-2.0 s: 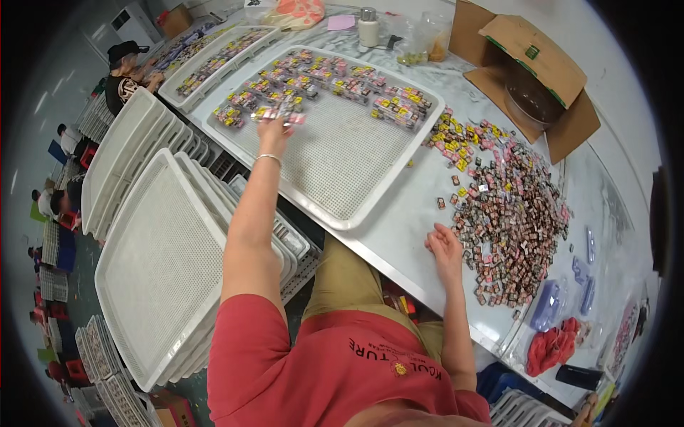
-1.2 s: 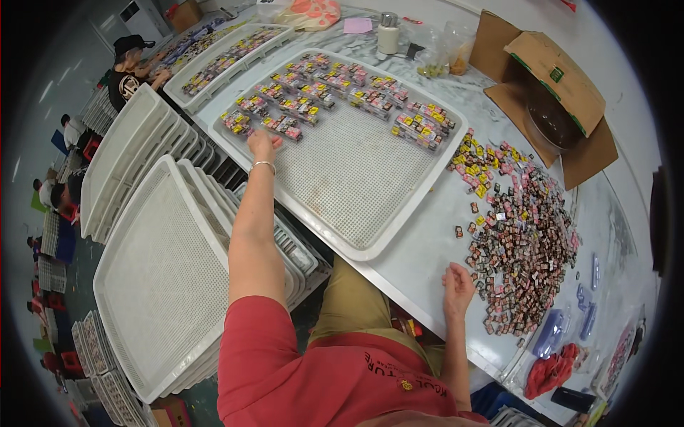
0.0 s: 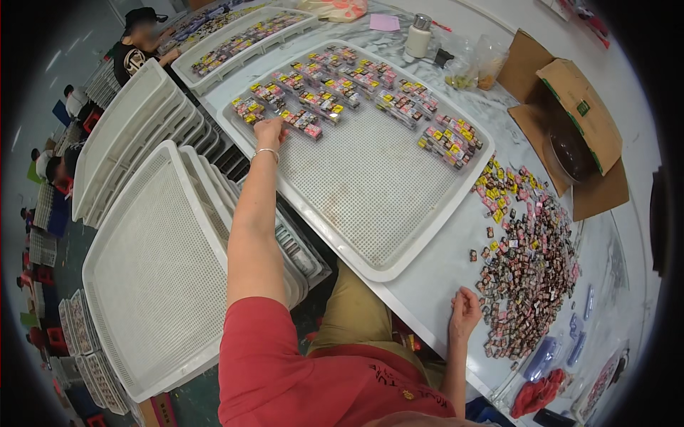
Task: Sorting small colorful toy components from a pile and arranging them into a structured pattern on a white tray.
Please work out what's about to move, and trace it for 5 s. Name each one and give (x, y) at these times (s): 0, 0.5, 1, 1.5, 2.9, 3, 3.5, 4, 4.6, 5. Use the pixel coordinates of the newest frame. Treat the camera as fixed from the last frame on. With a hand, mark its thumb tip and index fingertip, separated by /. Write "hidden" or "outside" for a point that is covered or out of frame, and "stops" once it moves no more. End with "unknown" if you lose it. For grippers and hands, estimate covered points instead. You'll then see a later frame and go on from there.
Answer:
clear blister pack of toy cars: (300, 123) (300, 123) (376, 140) (496, 240) (472, 212) (467, 208) (322, 124) (300, 124) (334, 140) (334, 140)
left hand: (282, 116)/(280, 122) (276, 113)/(278, 116) (341, 127)/(342, 126) (455, 207)/(456, 212) (434, 186)/(436, 186) (431, 182)/(433, 181) (320, 115)/(316, 118) (296, 118)/(289, 121) (432, 151)/(434, 157) (458, 266)/(460, 263)
right hand: (460, 294)/(460, 289) (459, 293)/(460, 287) (467, 269)/(468, 263) (476, 215)/(478, 209) (464, 214)/(458, 205) (460, 210)/(453, 201) (451, 232)/(446, 223) (455, 270)/(451, 265) (450, 278)/(448, 270) (549, 363)/(551, 360)

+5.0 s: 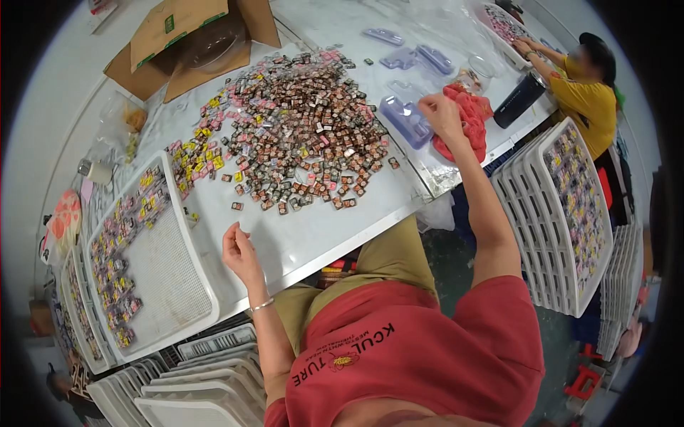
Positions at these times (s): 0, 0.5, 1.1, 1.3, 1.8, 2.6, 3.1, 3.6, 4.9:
clear car-shaped blister pack: (406, 120) (399, 105) (397, 84) (395, 88) (279, 251) (279, 243) (289, 247) (287, 248) (284, 247)
small brown toy car: hidden hidden hidden hidden hidden (279, 206) (271, 233) (265, 259) hidden
left hand: (237, 230)/(239, 224) (255, 236)/(255, 231) (255, 237)/(256, 233) (257, 236)/(257, 231) (238, 248)/(233, 240) (273, 260)/(254, 249) (280, 264)/(261, 250) (275, 262)/(257, 245) (281, 259)/(270, 250)
right hand: (417, 106)/(417, 102) (403, 117)/(411, 120) (411, 91)/(417, 85) (423, 77)/(423, 80) (295, 242)/(288, 234) (283, 213)/(278, 205) (281, 259)/(275, 256) (277, 254)/(270, 252) (276, 244)/(273, 242)

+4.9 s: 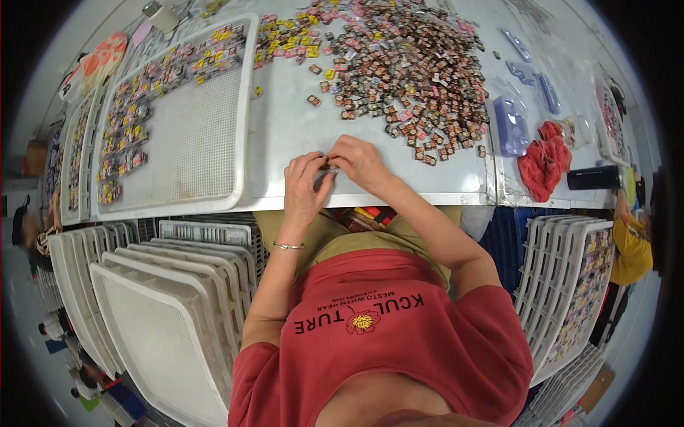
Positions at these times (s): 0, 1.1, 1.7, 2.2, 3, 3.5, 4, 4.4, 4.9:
clear car-shaped blister pack: (340, 167) hidden hidden (347, 158) (344, 165) (342, 155) stops
small yellow toy car: hidden hidden hidden (320, 107) (327, 137) (332, 156) stops
small pink toy car: hidden hidden (439, 78) (435, 90) (348, 162) (341, 154) stops
small gray toy car: hidden hidden hidden hidden hidden (350, 53) (353, 69) (349, 155) (348, 153)
left hand: (331, 177)/(326, 163) (400, 92)/(404, 79) (406, 76)/(404, 72) (312, 111)/(315, 108) (341, 177)/(340, 161) (343, 174)/(336, 150) (339, 168)/(331, 143) (345, 172)/(338, 148) (325, 162)/(321, 142)
right hand: (333, 160)/(332, 156) (406, 121)/(408, 119) (440, 83)/(442, 83) (434, 89)/(430, 91) (347, 159)/(348, 156) (356, 48)/(353, 48) (359, 68)/(353, 65) (350, 148)/(349, 149) (431, 139)/(430, 132)

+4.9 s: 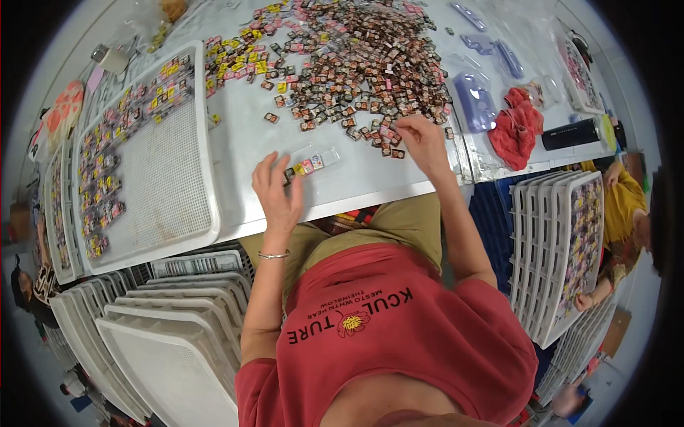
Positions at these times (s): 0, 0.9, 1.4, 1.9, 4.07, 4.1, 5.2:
small brown toy car: (393, 128) (356, 147) (340, 153) (325, 160) stops
left hand: (295, 176)/(287, 157) (305, 185)/(304, 165) (321, 189)/(320, 165) (309, 188)/(309, 169) (332, 188)/(325, 160) (332, 188)/(325, 161) (307, 187)/(304, 164)
right hand: (398, 132)/(395, 125) (361, 140)/(358, 131) (326, 161)/(320, 160) (377, 122)/(369, 111) (330, 157)/(326, 152) (329, 158)/(325, 152) (297, 92)/(298, 90)

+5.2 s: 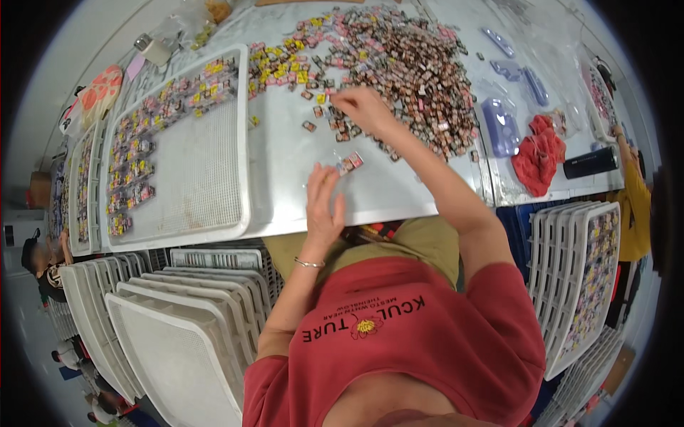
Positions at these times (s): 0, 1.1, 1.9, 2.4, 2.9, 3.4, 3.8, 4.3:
small yellow toy car: (322, 98) (332, 169) (333, 163) (333, 163) (333, 163) (333, 163) hidden hidden
small dark toy car: hidden hidden (324, 82) (331, 116) (340, 160) stops
small gray toy car: hidden hidden hidden hidden (334, 122) (354, 133) (339, 142) (348, 157)
left hand: (337, 195)/(336, 173) (333, 192)/(329, 177) (328, 184)/(325, 175) (341, 188)/(338, 167) (332, 185)/(330, 172) (327, 168)/(325, 159) (337, 147)/(338, 141) (348, 182)/(346, 165)
right hand: (336, 104)/(337, 103) (329, 162)/(330, 160) (328, 89)/(328, 82) (341, 157)/(341, 156) (342, 129)/(338, 120) (356, 135)/(350, 126) (346, 143)/(341, 140) (349, 149)/(344, 145)

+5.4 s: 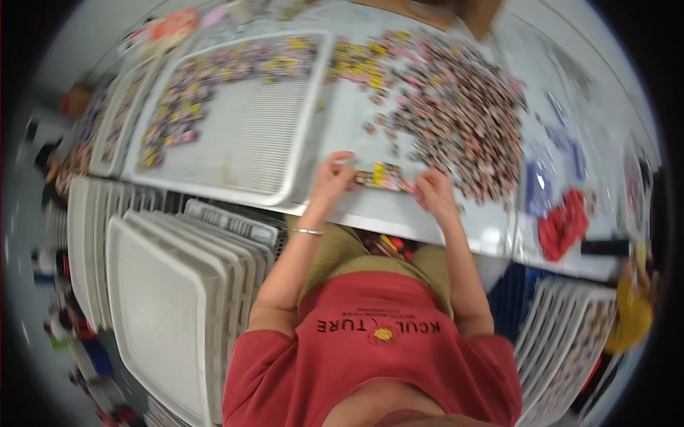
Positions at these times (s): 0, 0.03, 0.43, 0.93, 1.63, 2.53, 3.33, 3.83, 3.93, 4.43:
clear car-shaped blister pack: (384, 178) (385, 177) (330, 115) (180, 142) (174, 141) (190, 134) stops
empty clear blister shell: hidden hidden hidden hidden (542, 190) (558, 165) (378, 179) (365, 178) (372, 180) (408, 164)
empty clear blister shell: hidden hidden hidden hidden hidden hidden (384, 185) (525, 161) (537, 161) (542, 191)
small yellow toy car: (379, 169) (380, 167) (331, 101) hidden hidden hidden hidden hidden hidden hidden
left hand: (353, 168)/(350, 155) (354, 166)/(352, 154) (320, 111)/(323, 106) (174, 141)/(175, 140) (166, 137)/(159, 140) (323, 112)/(328, 108) (369, 174)/(369, 151) (357, 162)/(365, 149) (352, 159)/(363, 145) (395, 157)/(379, 134)
right hand: (416, 177)/(415, 179) (418, 178)/(417, 181) (382, 118)/(381, 118) (399, 169)/(397, 170) (467, 169)/(467, 166) (564, 168)/(564, 169) (372, 200)/(386, 206) (525, 158)/(524, 148) (537, 163)/(537, 155) (397, 185)/(400, 178)

